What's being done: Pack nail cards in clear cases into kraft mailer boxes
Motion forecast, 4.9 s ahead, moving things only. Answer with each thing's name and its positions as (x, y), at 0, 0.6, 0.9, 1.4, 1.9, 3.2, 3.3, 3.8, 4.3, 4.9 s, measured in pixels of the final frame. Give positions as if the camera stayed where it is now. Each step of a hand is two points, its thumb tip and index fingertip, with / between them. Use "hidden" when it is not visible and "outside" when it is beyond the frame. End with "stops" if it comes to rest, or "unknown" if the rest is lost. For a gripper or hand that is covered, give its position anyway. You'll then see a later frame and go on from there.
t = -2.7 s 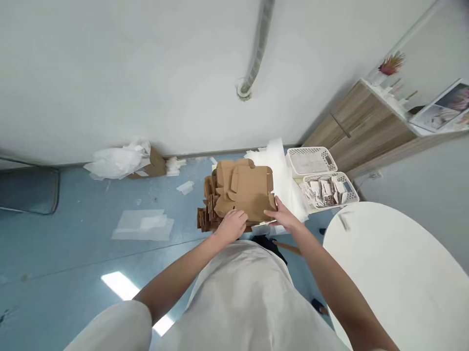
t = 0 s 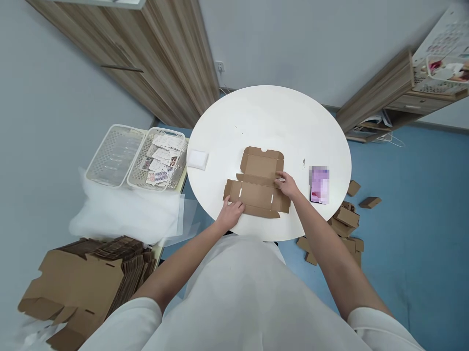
kraft mailer box: (258, 187) (255, 190) (253, 190) (249, 187) (249, 188) (247, 193) (247, 192) (247, 192) (250, 193) (249, 196)
left hand: (237, 211)/(247, 208) (242, 210)/(249, 184) (245, 210)/(250, 187) (226, 209)/(212, 191) (232, 203)/(229, 198) (229, 208)/(227, 206) (232, 210)/(225, 197) (232, 220)/(234, 188) (231, 221)/(234, 189) (231, 225)/(235, 192)
right hand: (276, 180)/(276, 173) (274, 192)/(267, 188) (263, 210)/(266, 188) (261, 212)/(260, 187) (259, 211)/(256, 189) (251, 224)/(251, 193) (251, 223)/(251, 193) (251, 221)/(255, 193) (268, 215)/(278, 207) (260, 213)/(263, 209)

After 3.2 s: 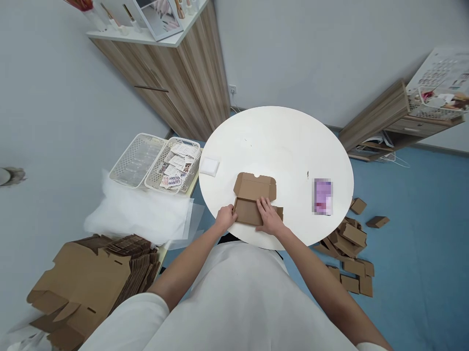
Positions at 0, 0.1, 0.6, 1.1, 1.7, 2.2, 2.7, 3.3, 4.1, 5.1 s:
kraft mailer box: (253, 201) (253, 199) (253, 200) (256, 200) (255, 203) (258, 203) (258, 200) (269, 191) (270, 189) (270, 187)
white foam-wrapped case: (209, 166) (209, 166) (209, 166) (209, 166) (209, 166) (209, 166) (209, 166) (209, 166) (209, 166) (213, 177)
left hand: (236, 213)/(234, 211) (239, 215)/(233, 203) (238, 224)/(241, 194) (237, 226)/(242, 195) (237, 229)/(242, 198) (239, 226)/(243, 199) (242, 219)/(237, 206) (255, 212)/(252, 198) (223, 198)/(220, 190) (207, 176)/(209, 173)
right hand: (256, 230)/(257, 200) (256, 229)/(257, 199) (256, 227)/(261, 200) (273, 221)/(283, 215) (265, 220)/(269, 216) (268, 220)/(271, 220) (265, 220)/(272, 214) (280, 213)/(284, 204) (252, 214)/(253, 206) (215, 176)/(220, 176)

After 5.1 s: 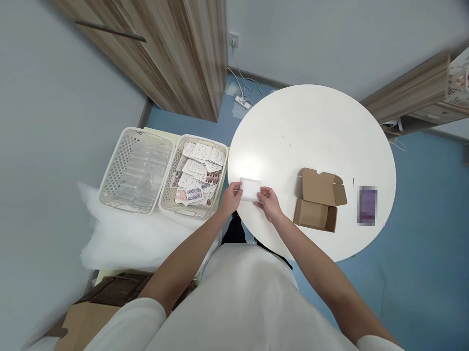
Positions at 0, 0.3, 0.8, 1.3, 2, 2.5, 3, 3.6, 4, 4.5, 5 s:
kraft mailer box: (319, 202) (319, 202) (319, 202) (319, 202) (319, 204) (323, 211) (315, 223) (312, 222) (320, 229) stops
white foam-wrapped case: (250, 190) (261, 202) (317, 216) (315, 216) (321, 219) (321, 219) hidden hidden hidden hidden hidden
left hand: (243, 190)/(242, 184) (253, 203)/(248, 196) (308, 217)/(303, 207) (308, 221)/(308, 217) (305, 192)/(298, 190) (302, 201)/(303, 203) (309, 226)/(296, 214) (299, 244)/(301, 221) (317, 247)/(309, 225) (312, 230)/(305, 216) (313, 235)/(311, 221)
right hand: (258, 193)/(260, 189) (272, 207)/(273, 202) (328, 224)/(328, 218) (318, 228)/(316, 215) (359, 204)/(339, 197) (367, 216)/(341, 208) (341, 232)/(334, 228) (329, 248)/(332, 229) (343, 245)/(340, 226) (357, 235)/(339, 230) (357, 238)/(341, 226)

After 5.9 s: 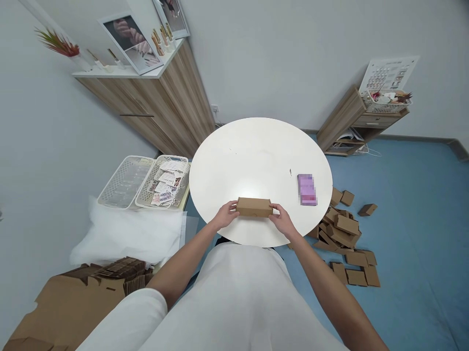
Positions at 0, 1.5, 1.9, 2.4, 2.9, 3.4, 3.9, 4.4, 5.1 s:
kraft mailer box: (254, 208) (253, 222) (271, 236) (331, 248) (351, 228) (351, 228) (351, 228) (351, 228) hidden
left hand: (239, 213)/(238, 203) (236, 217)/(236, 206) (269, 217)/(267, 216) (366, 232)/(355, 233) (349, 243)/(342, 231) (274, 223)/(271, 218) (261, 223)/(261, 220) (254, 217)/(251, 214) (181, 245)/(181, 238)
right hand: (270, 217)/(269, 206) (256, 231)/(264, 218) (296, 241)/(298, 237) (394, 269)/(396, 263) (372, 271)/(381, 264) (317, 216)/(319, 206) (300, 200)/(304, 193) (286, 198)/(286, 191) (214, 212)/(213, 207)

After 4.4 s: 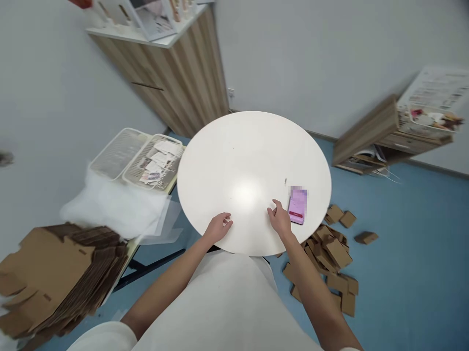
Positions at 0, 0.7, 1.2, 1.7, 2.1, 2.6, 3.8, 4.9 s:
purple nail card: (154, 177) (154, 177) (154, 177) (154, 177) (154, 177) (150, 177) (145, 182) (136, 215)
left hand: (231, 221)/(231, 216) (151, 230)/(155, 222) (101, 233)/(111, 217) (135, 180)/(139, 178) (149, 179)/(151, 179) (143, 176)/(143, 178) (136, 180)/(136, 178) (124, 230)/(137, 222)
right hand: (271, 209)/(274, 201) (191, 206)/(192, 199) (146, 207)/(149, 199) (151, 180)/(148, 175) (157, 183)/(158, 176) (147, 184)/(159, 171) (148, 174)/(150, 172) (132, 211)/(141, 204)

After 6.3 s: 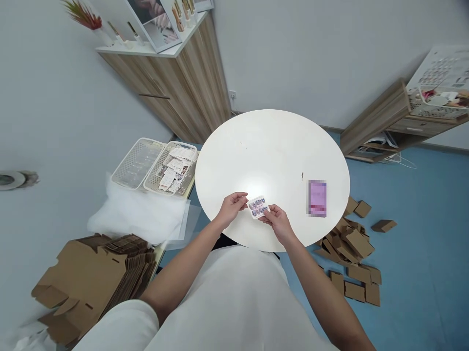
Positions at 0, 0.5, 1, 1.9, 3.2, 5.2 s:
purple nail card: (257, 207) (235, 199) (215, 192) (206, 181) stops
left hand: (247, 199)/(249, 196) (229, 198)/(231, 196) (206, 195)/(210, 187) (199, 190)/(202, 181) (197, 190)/(198, 181) unknown
right hand: (265, 210)/(267, 212) (238, 209)/(243, 195) (216, 200)/(221, 186) (199, 191)/(210, 180) (202, 194)/(211, 184) (135, 198)/(137, 193)

